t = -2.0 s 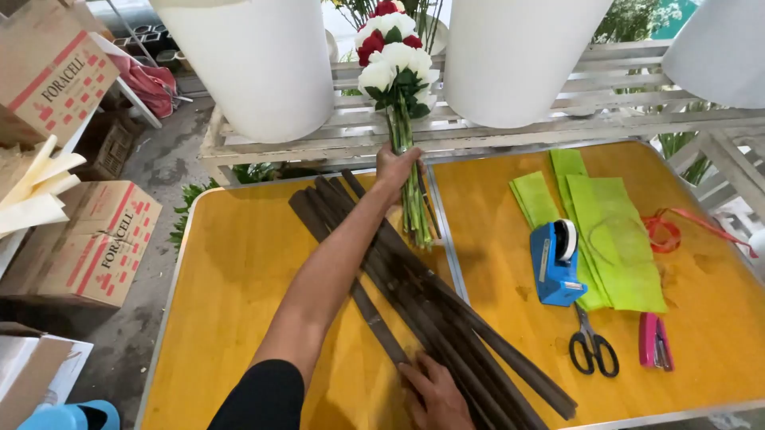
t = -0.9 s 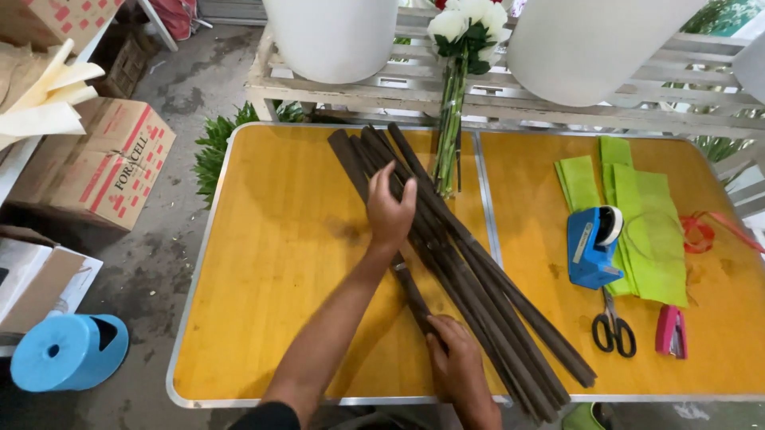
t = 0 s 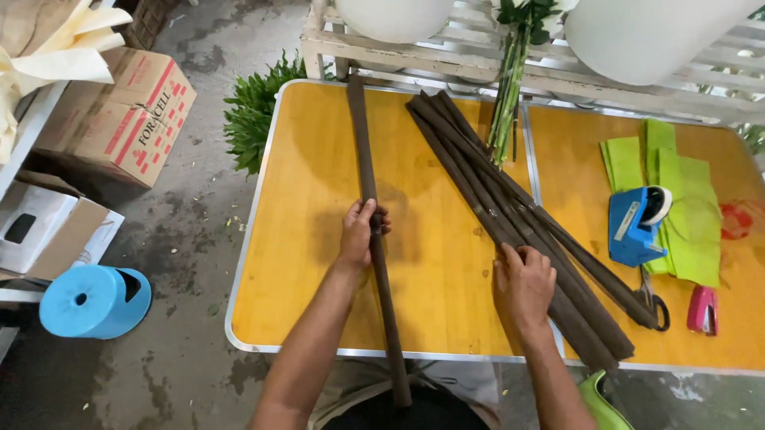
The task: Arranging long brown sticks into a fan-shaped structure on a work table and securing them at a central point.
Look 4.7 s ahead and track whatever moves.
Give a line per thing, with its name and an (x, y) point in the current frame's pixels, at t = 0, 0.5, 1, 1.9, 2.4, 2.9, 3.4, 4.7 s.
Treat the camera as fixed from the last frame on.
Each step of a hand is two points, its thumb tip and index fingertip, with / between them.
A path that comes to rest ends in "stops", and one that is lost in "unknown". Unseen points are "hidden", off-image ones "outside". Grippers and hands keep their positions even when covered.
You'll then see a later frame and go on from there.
long brown stick: (374, 227) (374, 223) (373, 217) (370, 224) (372, 218) (374, 224) (384, 220) (392, 222)
long brown stick: (491, 221) (436, 220) (388, 216) (383, 223) (383, 217) (385, 222) (394, 217) (403, 221)
long brown stick: (537, 211) (537, 211) (537, 211) (537, 211) (532, 211) (425, 244) (413, 221) (416, 222)
left hand: (374, 200)/(378, 203) (374, 202)/(375, 199) (376, 195)/(378, 203) (386, 201)/(386, 208) (385, 195)/(389, 207) (390, 202)/(388, 203) (398, 195)/(395, 197) (427, 213)/(412, 203)
right hand: (498, 262)/(503, 246) (441, 269)/(446, 249) (392, 263)/(401, 243) (404, 260)/(408, 239) (530, 221)/(527, 201) (420, 262)/(414, 238) (418, 234)/(419, 219) (416, 238)/(421, 221)

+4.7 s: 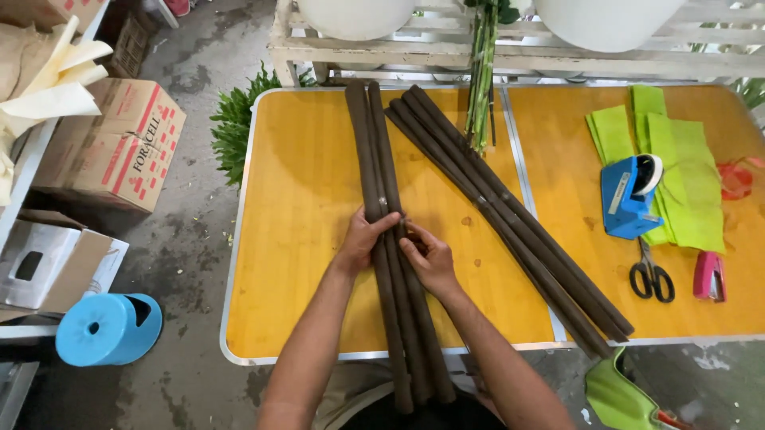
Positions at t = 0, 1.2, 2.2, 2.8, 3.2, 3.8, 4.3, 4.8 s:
long brown stick: (375, 227) (369, 230) (374, 227) (371, 232) (370, 237) (372, 247) stops
long brown stick: (386, 225) (379, 224) (382, 222) (380, 228) (381, 231) (383, 242) stops
long brown stick: (398, 225) (387, 220) (389, 218) (385, 230) (388, 237) (392, 250) (390, 254) (389, 256)
long brown stick: (482, 202) (416, 215) (402, 215) (399, 217) (401, 220) (404, 230) stops
left hand: (409, 214)/(394, 205) (397, 211)/(389, 205) (402, 215)/(393, 208) (407, 234)/(393, 219) (404, 238)/(389, 220) (406, 245)/(394, 228) stops
right hand: (402, 240)/(406, 223) (419, 241)/(424, 224) (410, 240)/(406, 230) (409, 243)/(406, 235) (415, 231)/(412, 222) (414, 256)/(415, 234) (410, 257)/(413, 235) (409, 258)/(409, 234)

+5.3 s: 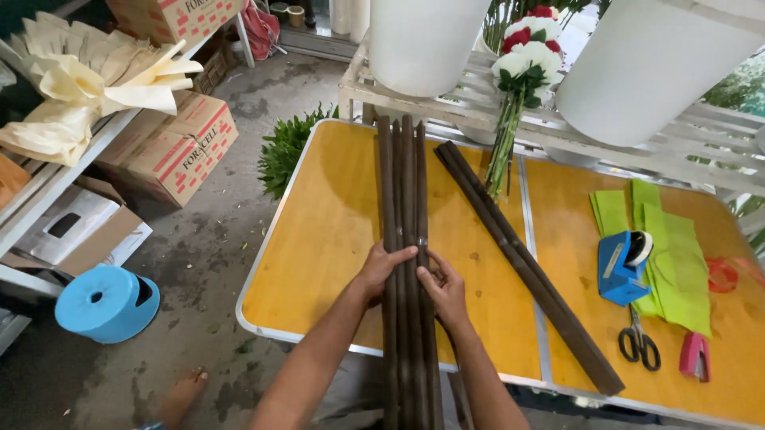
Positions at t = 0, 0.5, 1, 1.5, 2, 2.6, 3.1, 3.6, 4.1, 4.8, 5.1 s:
long brown stick: (390, 254) (397, 233) (392, 238) (393, 238) (395, 241) (399, 241) stops
long brown stick: (400, 253) (408, 230) (403, 235) (404, 234) (407, 238) stops
long brown stick: (410, 252) (418, 227) (418, 233) (417, 229) (421, 234) stops
long brown stick: (422, 247) (428, 228) (430, 234) (429, 227) (434, 234) stops
long brown stick: hidden hidden hidden hidden hidden hidden (515, 243) (515, 243) (515, 243) (456, 241) (445, 247)
long brown stick: hidden hidden hidden hidden hidden hidden (524, 241) (524, 241) (524, 241) (469, 248) (458, 255)
left hand: (424, 251)/(413, 241) (432, 230)/(421, 223) (407, 212)/(398, 221) (420, 224)/(409, 229) (423, 235)/(413, 232) (424, 232)/(416, 228) (426, 235)/(417, 227) (429, 244)/(421, 235) stops
right hand: (422, 270)/(429, 250) (422, 255)/(431, 237) (420, 257)/(436, 239) (416, 256)/(433, 238) (428, 256)/(438, 240) (433, 259)/(437, 244) (431, 256)/(435, 242) (427, 254)/(436, 241) (496, 258)/(495, 245) (467, 256)/(463, 247) (452, 265)/(453, 251)

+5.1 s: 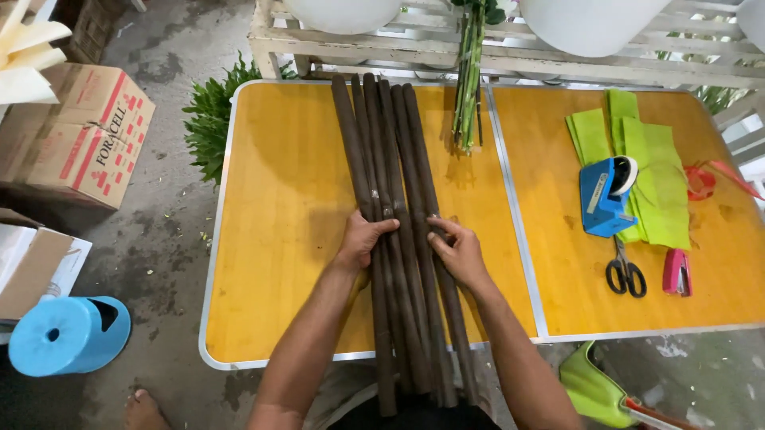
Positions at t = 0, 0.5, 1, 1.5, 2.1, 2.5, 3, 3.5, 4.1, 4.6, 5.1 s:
long brown stick: (435, 222) (465, 216) (462, 212) (462, 212) (462, 212) (462, 212) (462, 212) (462, 212) (462, 212) (462, 212) (448, 230)
left hand: (404, 221)/(390, 208) (406, 224)/(391, 211) (410, 223)/(394, 209) (391, 202)/(377, 204) (417, 228)/(411, 208) (411, 233)/(416, 204) (408, 237)/(404, 197) (422, 249)/(407, 198) (417, 252)/(411, 211) stops
right hand: (430, 238)/(429, 221) (454, 233)/(450, 221) (419, 247)/(418, 228) (409, 245)/(418, 227) (410, 247)/(412, 236) (413, 240)/(411, 234) (385, 215)/(376, 192) (385, 187)/(379, 168) (384, 141)/(392, 122) (391, 155)/(395, 134) (441, 249)/(440, 226)

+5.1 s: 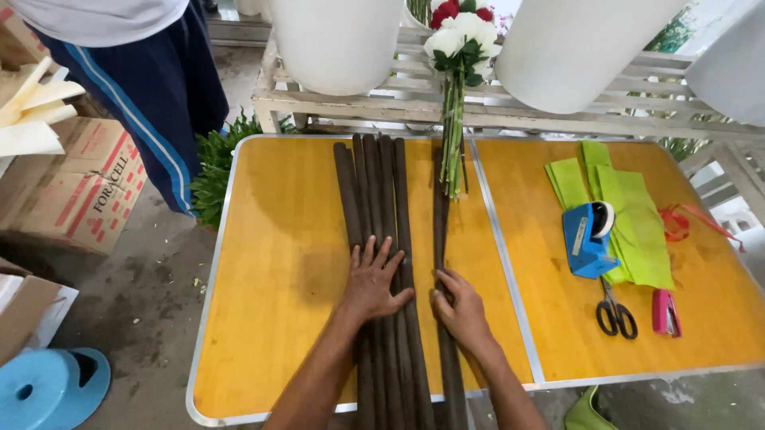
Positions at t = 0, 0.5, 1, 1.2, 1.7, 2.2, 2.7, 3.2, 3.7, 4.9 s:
long brown stick: (440, 275) (411, 268) stops
left hand: (412, 295)/(402, 253) (408, 292)/(403, 255) (414, 288)/(412, 260) (412, 288)/(410, 259) (411, 293)/(410, 263) (414, 295)/(405, 261) (411, 290)/(408, 253) (398, 264)/(389, 227) (424, 306)/(415, 270) (419, 319)/(411, 280)
right hand: (433, 294)/(432, 271) (411, 276)/(408, 261) (417, 280)/(411, 275) (418, 290)/(411, 277) (432, 378)/(420, 356) (385, 254)/(373, 236) (365, 216)/(357, 198) (366, 218)/(354, 198) (366, 218)/(355, 202) (357, 216)/(349, 202)

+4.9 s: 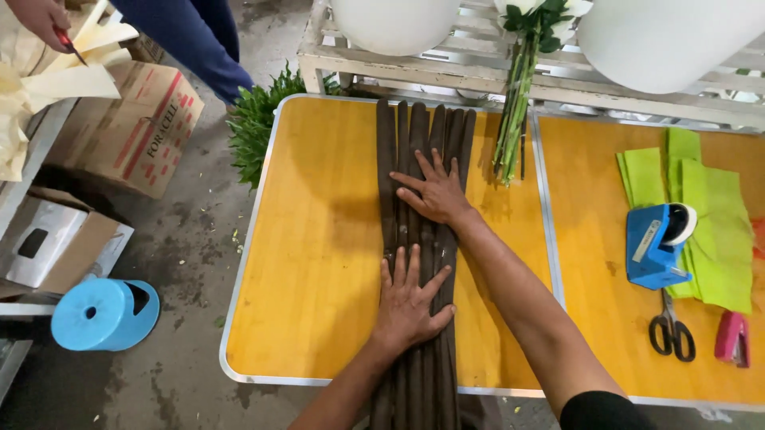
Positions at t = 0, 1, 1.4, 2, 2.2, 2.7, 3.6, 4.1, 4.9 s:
left hand: (452, 308)/(449, 267) (450, 309)/(449, 268) (452, 308)/(450, 269) (455, 308)/(453, 269) (455, 308)/(455, 269) (449, 294)/(455, 266) (413, 274)/(417, 243) (438, 291)/(439, 253) (442, 286)/(453, 259)
right hand: (398, 192)/(391, 176) (421, 184)/(425, 161) (384, 217)/(382, 194) (418, 210)/(420, 188) (442, 210)/(445, 183) (451, 314)/(453, 283) (473, 312)/(469, 285) (450, 295)/(446, 268) (468, 293)/(466, 269)

